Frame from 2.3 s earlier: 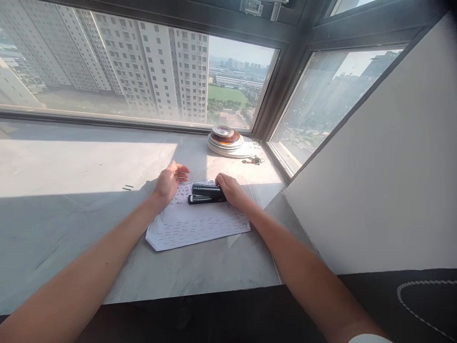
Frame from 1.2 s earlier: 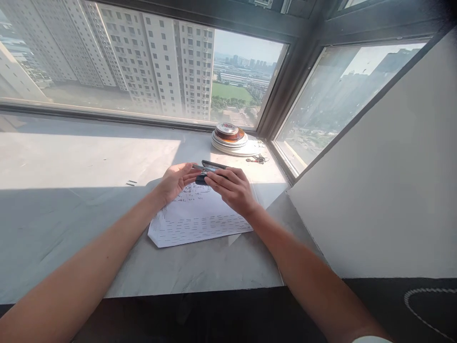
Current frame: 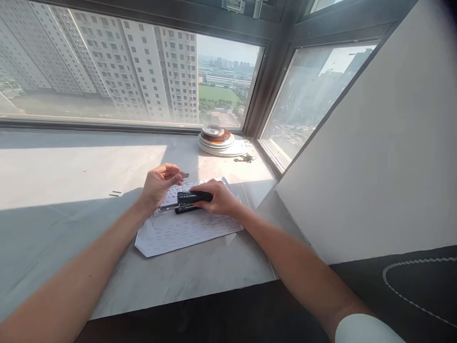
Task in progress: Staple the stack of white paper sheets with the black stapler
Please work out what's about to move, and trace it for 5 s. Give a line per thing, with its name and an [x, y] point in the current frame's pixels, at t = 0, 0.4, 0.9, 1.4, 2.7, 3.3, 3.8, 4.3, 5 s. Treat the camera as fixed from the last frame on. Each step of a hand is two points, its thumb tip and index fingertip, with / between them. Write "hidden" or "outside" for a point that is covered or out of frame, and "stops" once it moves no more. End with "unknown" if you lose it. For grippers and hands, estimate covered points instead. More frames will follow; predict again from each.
black stapler: [193, 201] [194, 201] [194, 201] [194, 201] [193, 196] [193, 197] [193, 196] [187, 209] [200, 185]
stack of white written paper sheets: [188, 223] [188, 223] [188, 223] [188, 223] [188, 223] [188, 223] [188, 223] [188, 223] [192, 213]
small metal staple strip: [184, 175] [190, 184] [220, 167] hidden hidden hidden hidden hidden hidden
small metal staple strip: [115, 193] [115, 193] [115, 193] hidden [158, 187] [174, 199] hidden hidden hidden
left hand: [183, 176]/[179, 172] [191, 187]/[186, 180] [184, 176]/[185, 171] [119, 185]/[121, 177] [153, 190]/[159, 193] [173, 203]/[177, 199] [170, 203]/[174, 196] [172, 215]/[169, 203] [168, 200]/[168, 193]
right hand: [193, 204]/[189, 194] [195, 187]/[192, 185] [225, 168]/[223, 169] [247, 167]/[250, 173] [196, 201]/[188, 189] [196, 202]/[189, 191] [195, 202]/[189, 190] [191, 215]/[183, 203] [200, 189]/[195, 180]

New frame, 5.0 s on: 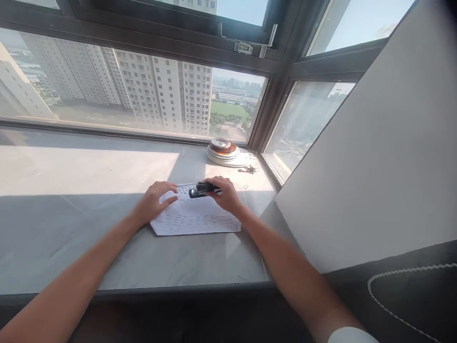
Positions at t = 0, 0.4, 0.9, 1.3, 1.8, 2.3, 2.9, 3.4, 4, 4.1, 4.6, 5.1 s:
black stapler: [205, 189] [220, 179] [220, 184] [221, 187] [221, 189] [218, 190] [215, 190] [215, 184] stops
stack of white written paper sheets: [196, 212] [199, 213] [191, 221] [188, 227] [186, 227] [184, 228] [185, 229] [187, 229] [184, 224] [186, 223] stops
left hand: [177, 199]/[177, 193] [172, 199]/[180, 197] [169, 194]/[175, 190] [169, 196]/[174, 195] [167, 195]/[173, 195] [167, 197]/[173, 196] [168, 197]/[175, 194] [169, 198]/[175, 194] [165, 192]/[170, 191] stops
right hand: [205, 192]/[201, 184] [222, 179]/[217, 174] [223, 186]/[215, 182] [221, 191]/[214, 186] [219, 197]/[209, 185] [221, 198]/[213, 192] [221, 198]/[207, 189] [221, 199]/[224, 187] [221, 190]/[222, 186] [222, 185]/[219, 182] [213, 184]/[204, 181] [213, 192]/[205, 188]

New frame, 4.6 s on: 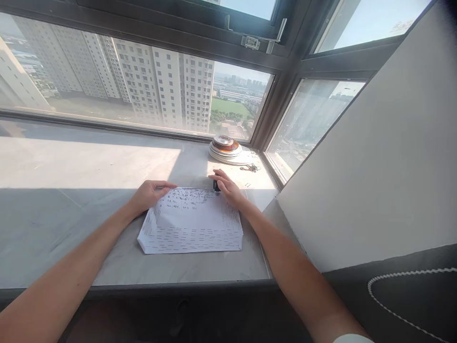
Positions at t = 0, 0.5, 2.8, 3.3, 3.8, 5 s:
black stapler: [217, 183] [217, 181] [243, 202] [163, 198] [138, 201] [205, 189]
stack of white written paper sheets: [191, 220] [190, 219] [233, 230] [147, 231] [116, 240] [204, 213]
left hand: [172, 189]/[177, 187] [171, 189]/[176, 188] [153, 187]/[160, 186] [56, 206]/[65, 200] [52, 210]/[63, 205] [158, 176]/[165, 173]
right hand: [217, 181]/[207, 178] [216, 189]/[207, 184] [239, 191]/[237, 194] [168, 186]/[160, 190] [144, 187]/[134, 185] [208, 200]/[211, 195]

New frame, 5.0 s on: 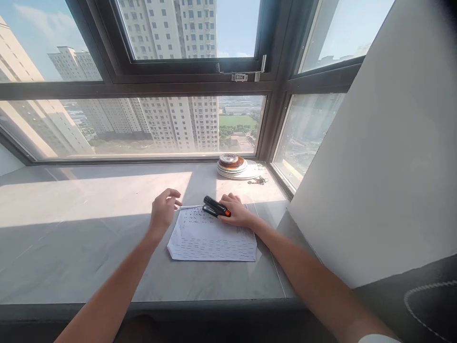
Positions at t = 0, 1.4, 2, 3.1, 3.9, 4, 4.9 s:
black stapler: [216, 208] [221, 208] [221, 209] [221, 208] [220, 197] [221, 195] [231, 193]
left hand: [174, 201]/[180, 198] [211, 191]/[215, 200] [209, 186]/[215, 199] [203, 183]/[214, 196] [202, 183]/[216, 191] [206, 186]/[216, 192] [211, 218]/[209, 214]
right hand: [219, 219]/[222, 214] [228, 196]/[226, 206] [228, 197]/[227, 204] [226, 201]/[224, 202] [226, 202]/[214, 201] [227, 200]/[215, 198] [231, 196]/[234, 193]

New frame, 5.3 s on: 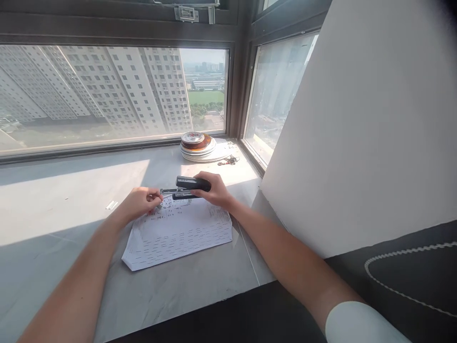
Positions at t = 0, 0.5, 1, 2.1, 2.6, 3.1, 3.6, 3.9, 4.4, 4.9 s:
black stapler: [191, 187] [186, 212] [186, 212] [186, 212] [186, 212] [186, 212] [184, 212] [184, 213] [181, 214] [183, 208]
small metal staple strip: [112, 205] [112, 205] [112, 205] [112, 205] [112, 205] [121, 202] [129, 200] [135, 198] [144, 200] [153, 205]
small metal staple strip: hidden [165, 188] [175, 190] hidden hidden hidden hidden hidden hidden hidden
left hand: [160, 202]/[161, 203] [164, 181]/[167, 182] [175, 193]/[174, 187] [170, 183]/[170, 184] [159, 178]/[164, 183] [103, 207]/[103, 203] [116, 205]/[119, 204] [133, 197]/[137, 199] [143, 199]/[149, 195] [152, 206]/[159, 201]
right hand: [191, 191]/[193, 184] [184, 193]/[180, 193] [184, 193]/[178, 187] [236, 171]/[237, 174] [232, 163]/[233, 171] [216, 172]/[222, 180] [183, 199]/[191, 205] [185, 193]/[193, 202] [174, 224]/[170, 211] [178, 212]/[178, 205]

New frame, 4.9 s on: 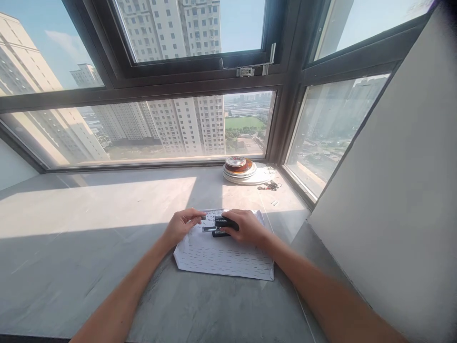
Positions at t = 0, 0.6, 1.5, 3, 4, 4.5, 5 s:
black stapler: [225, 226] [226, 225] [226, 226] [215, 237] [269, 238] [193, 243] [180, 246]
stack of white written paper sheets: [224, 248] [224, 248] [224, 248] [224, 248] [268, 251] [188, 258] [174, 263]
small metal staple strip: [203, 218] [210, 228] hidden hidden hidden hidden hidden
left hand: [202, 218]/[207, 215] [210, 231]/[212, 230] [209, 229]/[211, 229] [209, 234]/[206, 226] [187, 211]/[172, 222] [117, 243]/[119, 233] [107, 247]/[113, 235]
right hand: [222, 229]/[222, 223] [223, 229]/[222, 223] [222, 230]/[222, 222] [211, 243]/[210, 234] [271, 214]/[266, 207] [200, 217]/[195, 210] [190, 221]/[185, 211]

